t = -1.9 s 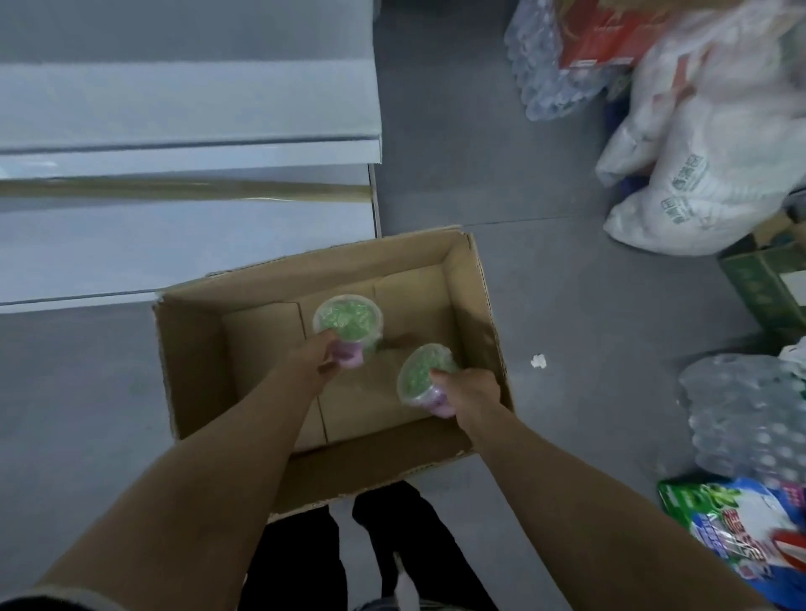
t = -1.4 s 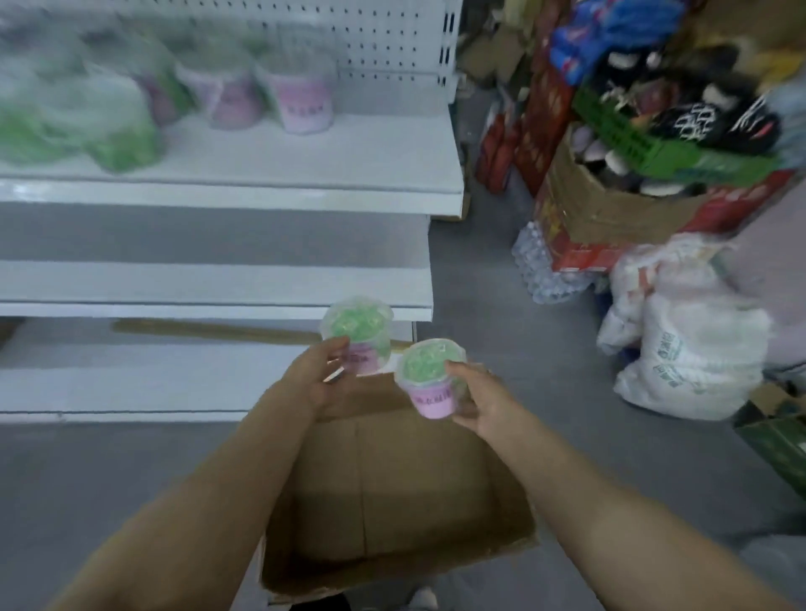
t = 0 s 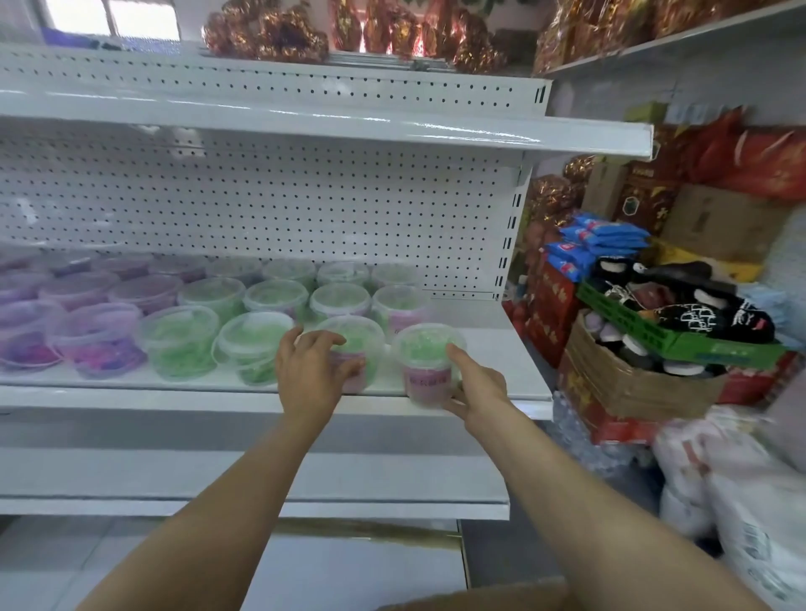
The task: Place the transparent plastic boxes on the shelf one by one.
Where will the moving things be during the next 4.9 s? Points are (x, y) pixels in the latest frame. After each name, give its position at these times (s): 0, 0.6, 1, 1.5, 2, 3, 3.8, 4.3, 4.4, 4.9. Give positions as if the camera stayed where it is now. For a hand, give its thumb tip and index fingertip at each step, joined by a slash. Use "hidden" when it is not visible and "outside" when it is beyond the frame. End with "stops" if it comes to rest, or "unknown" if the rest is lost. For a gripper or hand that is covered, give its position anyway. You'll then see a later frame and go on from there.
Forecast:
clear tub of green pods: (427, 363) (409, 352) (414, 351) (420, 350) stops
left hand: (361, 365)/(339, 350) (352, 359)/(332, 335) (286, 383)/(264, 335) outside outside outside outside outside outside outside
right hand: (446, 346)/(452, 370) (391, 352)/(432, 330) (327, 382)/(352, 333) (66, 397)/(123, 343) outside (22, 259)/(49, 269) outside/(2, 287) outside outside outside

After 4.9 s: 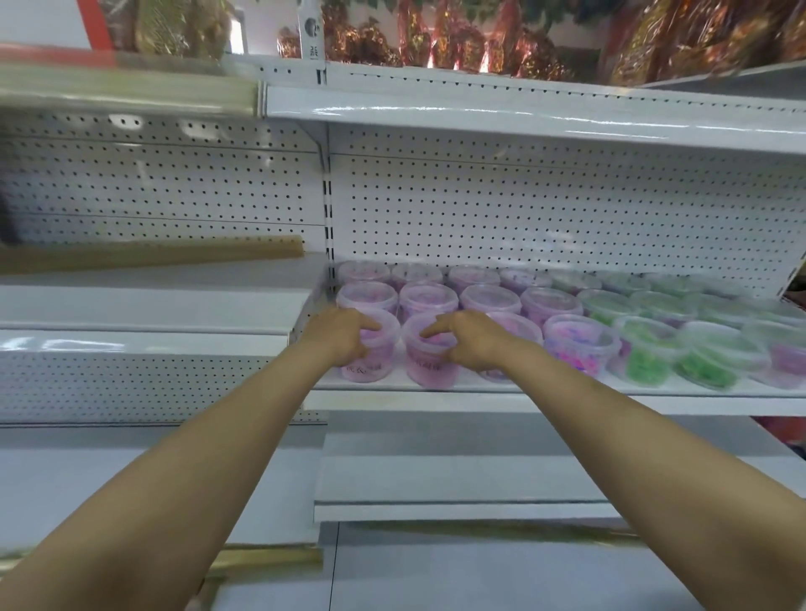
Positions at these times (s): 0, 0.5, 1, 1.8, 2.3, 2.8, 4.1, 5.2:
clear tub of purple pods: (369, 346) (369, 345) (370, 343) (352, 342) stops
clear tub of purple pods: (431, 352) (433, 348) (432, 345) (423, 337) stops
left hand: (368, 351)/(380, 328) (367, 356)/(370, 327) (380, 348)/(370, 326) (504, 282)/(494, 285) (501, 281)/(494, 282) (528, 286)/(518, 291) (510, 357)/(521, 323) (551, 352)/(508, 327)
right hand: (447, 351)/(424, 332) (450, 354)/(433, 331) (440, 346)/(431, 325) (537, 278)/(538, 276) (525, 278)/(528, 288) (549, 285)/(549, 296) (590, 357)/(566, 333) (602, 355)/(575, 333)

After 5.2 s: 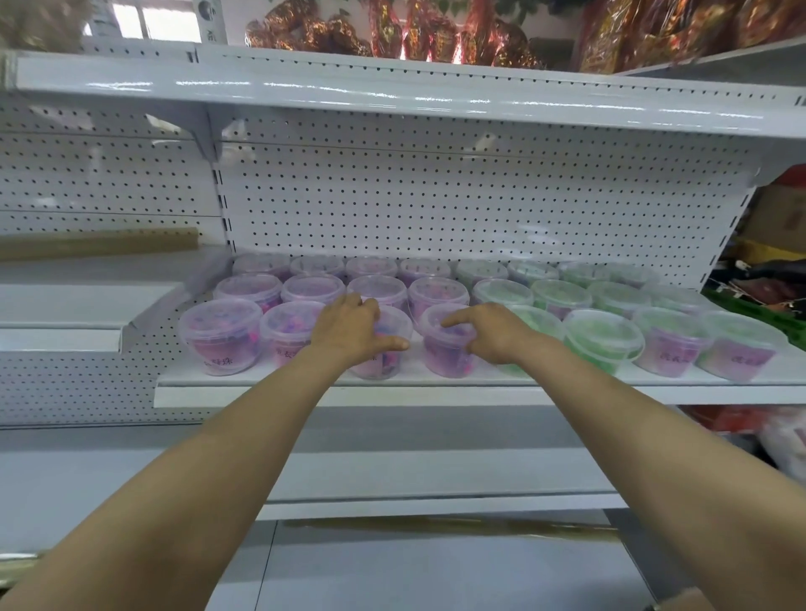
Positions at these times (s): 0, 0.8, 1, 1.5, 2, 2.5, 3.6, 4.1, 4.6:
clear tub of purple pods: (380, 343) (381, 338) (382, 339) (380, 340) (275, 341) stops
clear tub of purple pods: (448, 340) (443, 341) (445, 341) (443, 340) (353, 341) stops
left hand: (408, 343)/(374, 318) (393, 349)/(377, 316) (394, 349)/(376, 317) (395, 350)/(377, 319) (429, 310)/(400, 295) (524, 270)/(490, 278) (545, 283)/(529, 287) (546, 287)/(532, 281) (556, 346)/(534, 319)
right hand: (466, 345)/(444, 323) (436, 343)/(443, 319) (451, 343)/(444, 322) (444, 343)/(442, 320) (454, 303)/(455, 295) (546, 260)/(554, 277) (551, 283)/(546, 281) (558, 286)/(559, 287) (578, 334)/(576, 311)

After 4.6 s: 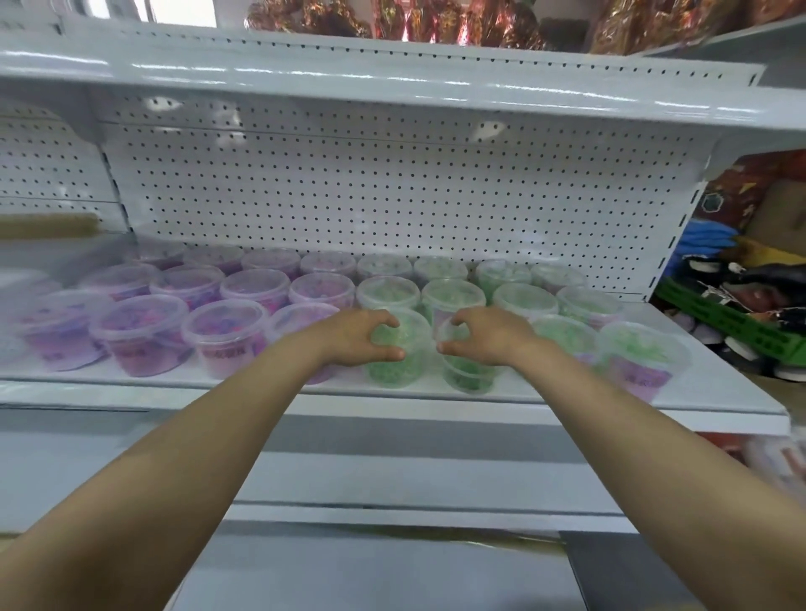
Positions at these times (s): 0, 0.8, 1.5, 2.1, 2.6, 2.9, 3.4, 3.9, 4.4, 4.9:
clear tub of green pods: (397, 348) (403, 354) (389, 353) (392, 349) (392, 347) (393, 344) (377, 343) stops
clear tub of green pods: (469, 354) (470, 353) (465, 351) (458, 352) (460, 351) (463, 350) (488, 344) stops
left hand: (403, 356)/(397, 324) (433, 359)/(393, 325) (384, 368)/(384, 329) (406, 362)/(389, 326) (405, 358)/(390, 323) (406, 356)/(392, 325) (519, 329)/(494, 292) (555, 283)/(533, 275) (534, 277)/(514, 276) (537, 282)/(515, 274)
right hand: (437, 344)/(453, 316) (453, 359)/(461, 325) (488, 355)/(466, 333) (465, 361)/(455, 330) (465, 353)/(455, 326) (479, 353)/(457, 332) (551, 331)/(542, 299) (605, 274)/(601, 273) (560, 277)/(562, 287) (559, 278)/(559, 279)

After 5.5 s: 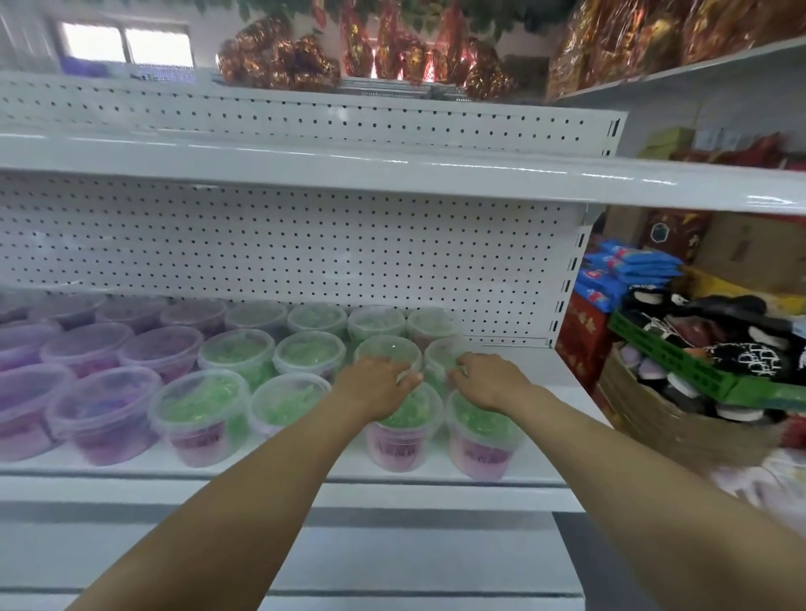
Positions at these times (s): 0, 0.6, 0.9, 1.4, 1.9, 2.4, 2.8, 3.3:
clear tub of green pods: (403, 428) (402, 430) (409, 428) (387, 431) (391, 427) (397, 427) (389, 434) (390, 437)
clear tub of green pods: (484, 435) (484, 436) (483, 434) (466, 434) stops
left hand: (419, 373)/(407, 367) (433, 394)/(420, 376) (431, 441)/(413, 395) (398, 448)/(390, 405) (402, 438)/(389, 403) (427, 417)/(398, 387) (414, 390)/(394, 368) (417, 390)/(388, 369)
right hand: (452, 367)/(462, 364) (455, 391)/(463, 380) (464, 446)/(471, 401) (467, 452)/(453, 406) (476, 443)/(453, 400) (459, 391)/(464, 366) (451, 381)/(462, 363) (451, 384)/(466, 360)

